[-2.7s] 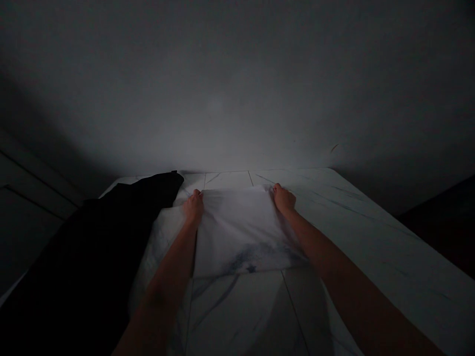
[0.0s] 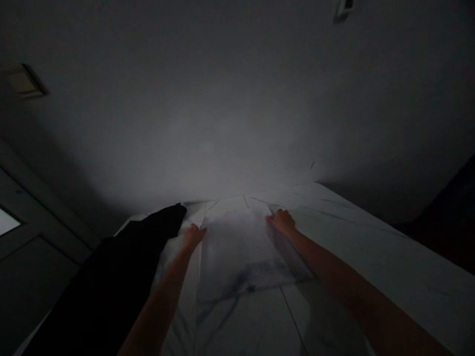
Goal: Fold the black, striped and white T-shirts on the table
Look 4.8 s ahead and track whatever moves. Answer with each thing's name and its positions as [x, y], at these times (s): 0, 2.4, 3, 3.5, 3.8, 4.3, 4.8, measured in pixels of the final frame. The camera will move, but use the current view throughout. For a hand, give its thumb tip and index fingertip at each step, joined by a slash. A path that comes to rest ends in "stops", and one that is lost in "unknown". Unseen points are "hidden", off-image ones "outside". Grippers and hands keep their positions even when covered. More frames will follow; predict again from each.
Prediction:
white T-shirt with blue print: [243, 252] [307, 207] stops
black T-shirt with white neck label: [115, 282] [85, 322] [109, 320] [217, 303] [225, 326] [238, 319] [223, 300]
left hand: [204, 229]/[198, 229] [151, 264]/[147, 257] [216, 284]/[218, 273] unknown
right hand: [268, 216]/[276, 215] [256, 252]/[249, 244] [210, 250]/[207, 275] [247, 252]/[246, 247] [270, 285]/[264, 272] [291, 242]/[295, 245] [255, 220]/[257, 220]

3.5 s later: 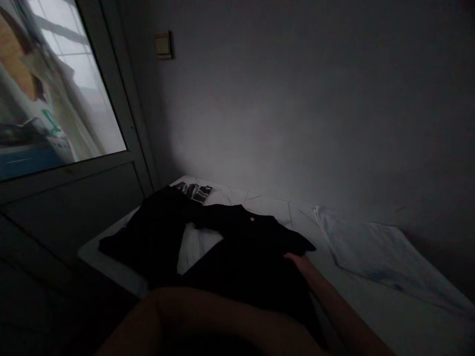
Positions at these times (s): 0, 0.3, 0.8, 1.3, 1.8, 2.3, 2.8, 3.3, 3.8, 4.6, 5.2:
black T-shirt with white neck label: [249, 277] [258, 300] [260, 303] [266, 279] [293, 142] [290, 224] [287, 218] [288, 221] [292, 222] [290, 160] [290, 158]
right hand: [281, 253]/[278, 248] [300, 295]/[292, 281] [338, 272]/[340, 277] [304, 230]/[304, 231] [472, 48]/[444, 53] [322, 206]/[315, 199] [291, 215]/[287, 210] [291, 221]/[287, 211] [297, 209]/[298, 202] [389, 102]/[383, 108] [414, 80]/[394, 95]

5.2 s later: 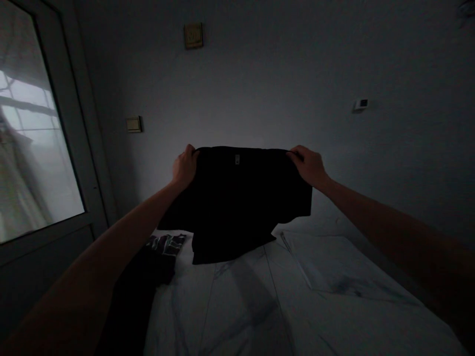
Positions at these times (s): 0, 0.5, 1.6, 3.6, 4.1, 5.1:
black T-shirt with white neck label: [236, 203] [252, 329] [252, 320] [247, 330] stops
left hand: [198, 152]/[197, 152] [175, 248]/[181, 249] [219, 232]/[218, 231] [188, 236]/[187, 237] [236, 243]/[231, 235] [235, 269]/[235, 257]
right hand: [286, 152]/[284, 157] [337, 254]/[337, 258] [267, 235]/[269, 236] [311, 251]/[309, 248] [253, 247]/[256, 241] [238, 268]/[238, 259]

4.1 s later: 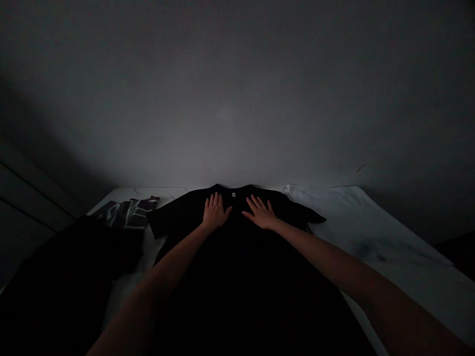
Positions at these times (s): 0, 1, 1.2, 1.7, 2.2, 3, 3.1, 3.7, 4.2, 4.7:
left hand: [227, 204]/[219, 194] [226, 241]/[226, 224] [191, 251]/[192, 233] [187, 325]/[191, 289] outside/[181, 343] [216, 259]/[210, 239] [231, 238]/[230, 222] [215, 203]/[212, 195] [223, 213]/[222, 201] [202, 233]/[199, 218]
right hand: [248, 207]/[251, 197] [230, 238]/[229, 225] [273, 244]/[273, 227] [293, 315]/[292, 278] outside/[295, 339] [257, 253]/[260, 234] [238, 242]/[236, 227] [256, 205]/[257, 195] [229, 221]/[227, 210] [263, 211]/[262, 205]

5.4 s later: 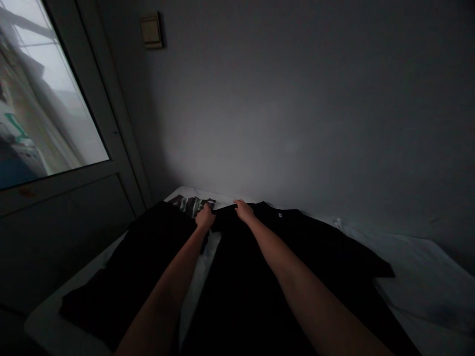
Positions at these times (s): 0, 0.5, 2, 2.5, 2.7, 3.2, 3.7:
black T-shirt with white neck label: [278, 292] [279, 291] [270, 285] [270, 285] [270, 285] [270, 285] [273, 280]
right hand: [236, 209]/[231, 204] [230, 207]/[227, 205] [213, 224]/[215, 213] [298, 228]/[305, 220] [302, 232]/[306, 224] [381, 247]/[369, 239] [375, 250]/[368, 245]

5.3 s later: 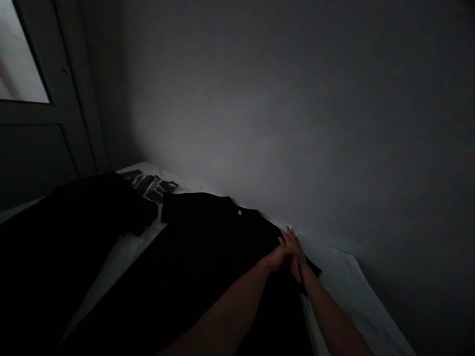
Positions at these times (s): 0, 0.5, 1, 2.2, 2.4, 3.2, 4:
black T-shirt with white neck label: [208, 282] [208, 282] [208, 282] [217, 301] [218, 293] [231, 311] [233, 310]
left hand: [301, 258]/[308, 260] [238, 238]/[241, 227] [169, 254]/[178, 237] [156, 258]/[152, 243] [146, 264]/[142, 258] [186, 303]/[196, 292] [205, 321]/[208, 305]
right hand: [279, 236]/[278, 231] [248, 258]/[248, 243] outside [183, 207]/[180, 199] [173, 203]/[167, 193] [240, 209]/[236, 207] [245, 208]/[241, 214]

